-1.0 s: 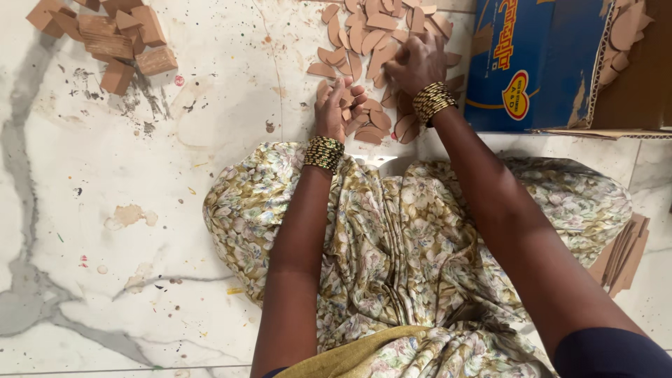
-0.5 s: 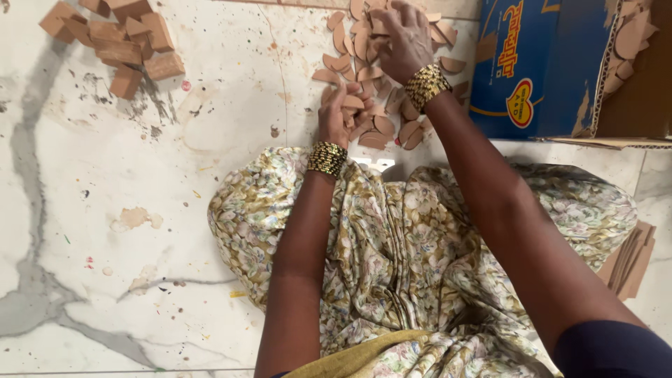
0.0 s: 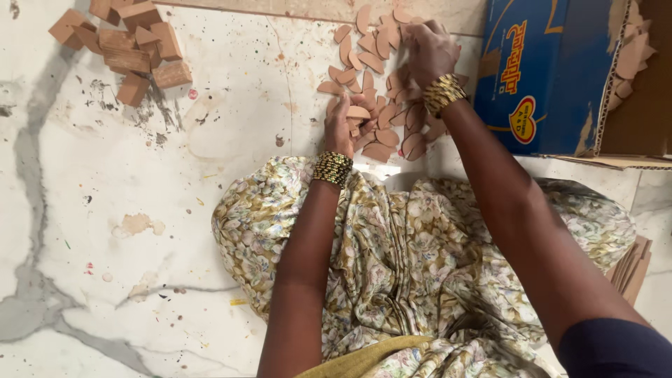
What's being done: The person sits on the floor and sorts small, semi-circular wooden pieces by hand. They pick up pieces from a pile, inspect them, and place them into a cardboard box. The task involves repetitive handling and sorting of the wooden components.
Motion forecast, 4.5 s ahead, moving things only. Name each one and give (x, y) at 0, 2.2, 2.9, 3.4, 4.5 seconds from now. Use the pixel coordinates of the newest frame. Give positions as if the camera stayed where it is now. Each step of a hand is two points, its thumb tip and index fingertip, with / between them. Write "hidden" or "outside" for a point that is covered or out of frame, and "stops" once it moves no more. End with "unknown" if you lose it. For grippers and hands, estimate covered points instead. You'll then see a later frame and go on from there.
left hand: (343, 93)/(361, 97) (336, 92)/(343, 90) (387, 77)/(390, 74) (398, 65)/(402, 58) (399, 70)/(396, 67)

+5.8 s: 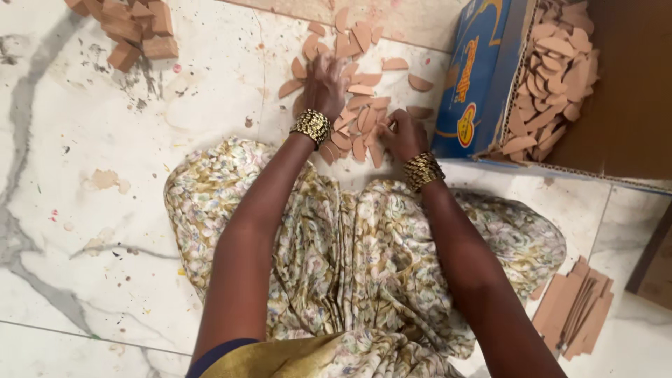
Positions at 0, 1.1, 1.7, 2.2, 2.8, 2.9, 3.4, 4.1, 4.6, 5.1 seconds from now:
handful of semicircular wooden pieces: (386, 128) (394, 126) (393, 129) (389, 125) (394, 123) (395, 122) (384, 110) hidden hidden hidden
left hand: (352, 67)/(348, 45) (325, 18)/(324, 11) (387, 73)/(376, 75) (383, 24)/(364, 12) (385, 34)/(377, 26) (386, 43)/(379, 34) (368, 99)/(371, 96) (351, 92)/(331, 64) (332, 108)/(313, 69) (327, 119)/(334, 95)
right hand: (373, 122)/(384, 118) (392, 105)/(389, 116) (416, 97)/(389, 106) (391, 106)/(381, 104) (401, 94)/(384, 94) (402, 92)/(386, 93) (379, 106)/(376, 97) (425, 104)/(420, 84) (380, 97)/(385, 82) (388, 114)/(378, 99)

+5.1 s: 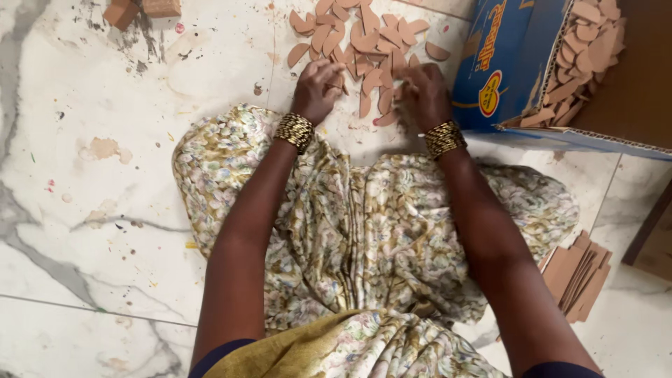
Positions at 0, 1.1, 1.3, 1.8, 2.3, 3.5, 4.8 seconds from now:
left hand: (336, 89)/(344, 63) (328, 35)/(347, 47) (322, 38)/(338, 50) (317, 38)/(331, 42) (319, 35)/(338, 44) (327, 37)/(338, 47) (324, 50)/(336, 57)
right hand: (401, 84)/(392, 67) (349, 49)/(356, 46) (355, 55)/(361, 47) (318, 17)/(315, 3) (346, 48)/(353, 33) (384, 78)/(390, 77) (382, 85)/(394, 84)

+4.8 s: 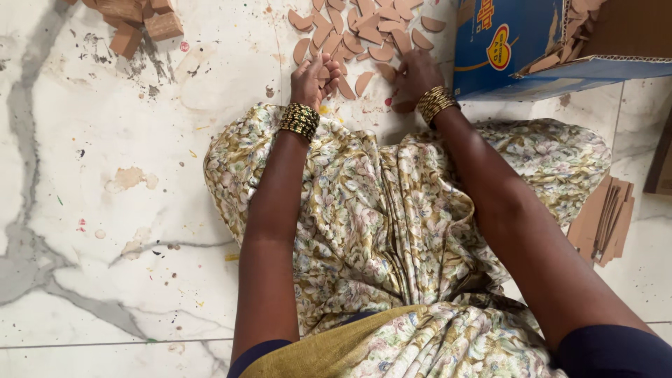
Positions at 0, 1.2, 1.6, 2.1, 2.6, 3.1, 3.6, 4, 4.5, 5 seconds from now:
handful of semicircular wooden pieces: (324, 73) (296, 53) (305, 56) hidden hidden hidden hidden hidden hidden hidden
handful of semicircular wooden pieces: hidden hidden hidden hidden hidden (320, 69) (332, 83) (329, 79) (337, 99) (329, 81)
left hand: (320, 44)/(331, 50) (285, 28)/(297, 29) (298, 27)/(313, 30) (319, 64)/(295, 50) (328, 71)/(325, 56) (329, 61)/(326, 61) (341, 79)/(339, 73) (335, 69)/(335, 63) (348, 104)/(339, 92) (328, 60)/(332, 62)
right hand: (383, 66)/(394, 63) (328, 62)/(336, 55) (337, 49)/(345, 47) outside unknown

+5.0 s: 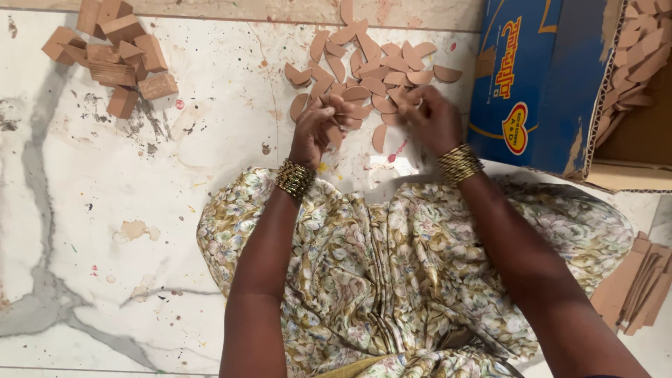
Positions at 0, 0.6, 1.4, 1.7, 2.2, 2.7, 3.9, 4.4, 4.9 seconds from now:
handful of semicircular wooden pieces: (332, 127) (319, 117) (313, 124) (326, 146) (334, 120) (321, 125) (377, 121) hidden hidden
left hand: (330, 108)/(335, 106) (325, 102)/(325, 101) (315, 108)/(315, 101) (338, 155)/(330, 140) (342, 120)/(336, 120) (304, 93)/(319, 100) (277, 110)/(317, 65) (290, 86)/(321, 72) (316, 95)/(339, 91)
right hand: (403, 107)/(411, 100) (409, 104)/(409, 95) (368, 150)/(371, 127) (373, 147)/(376, 137) (428, 93)/(430, 89) (407, 98)/(417, 98) (375, 80)/(372, 80) unknown

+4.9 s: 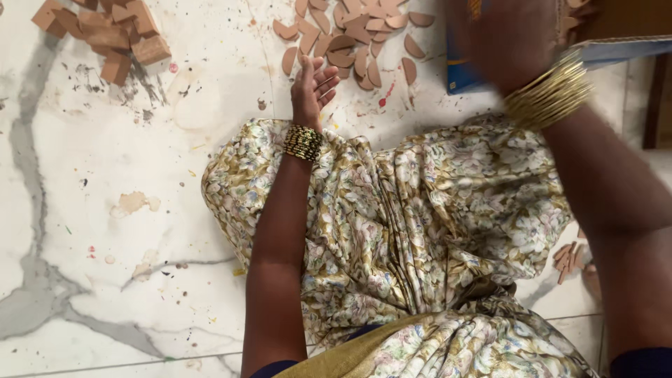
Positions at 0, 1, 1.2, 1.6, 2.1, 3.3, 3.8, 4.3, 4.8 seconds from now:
handful of semicircular wooden pieces: hidden (332, 100) (333, 94) (328, 101) (338, 104) (328, 88) (337, 84) (340, 88) (358, 87)
semicircular wooden piece: (421, 19) (421, 19) (421, 19) (421, 19) (410, 41) (418, 48) (418, 48) hidden hidden
left hand: (302, 59)/(321, 61) (329, 81)/(339, 91) (335, 85)/(338, 86) (319, 78)/(328, 91) (333, 80)/(345, 89) (341, 77)/(336, 75) (351, 78)/(343, 75) (327, 67)/(344, 71) (347, 68)/(354, 64)
right hand: (429, 39)/(440, 28) (378, 93)/(370, 70) (372, 94)/(369, 82) (398, 73)/(394, 53) (400, 63)/(399, 51) (401, 80)/(408, 74) (403, 85)/(406, 83) (406, 68)/(401, 43) (370, 86)/(365, 74)

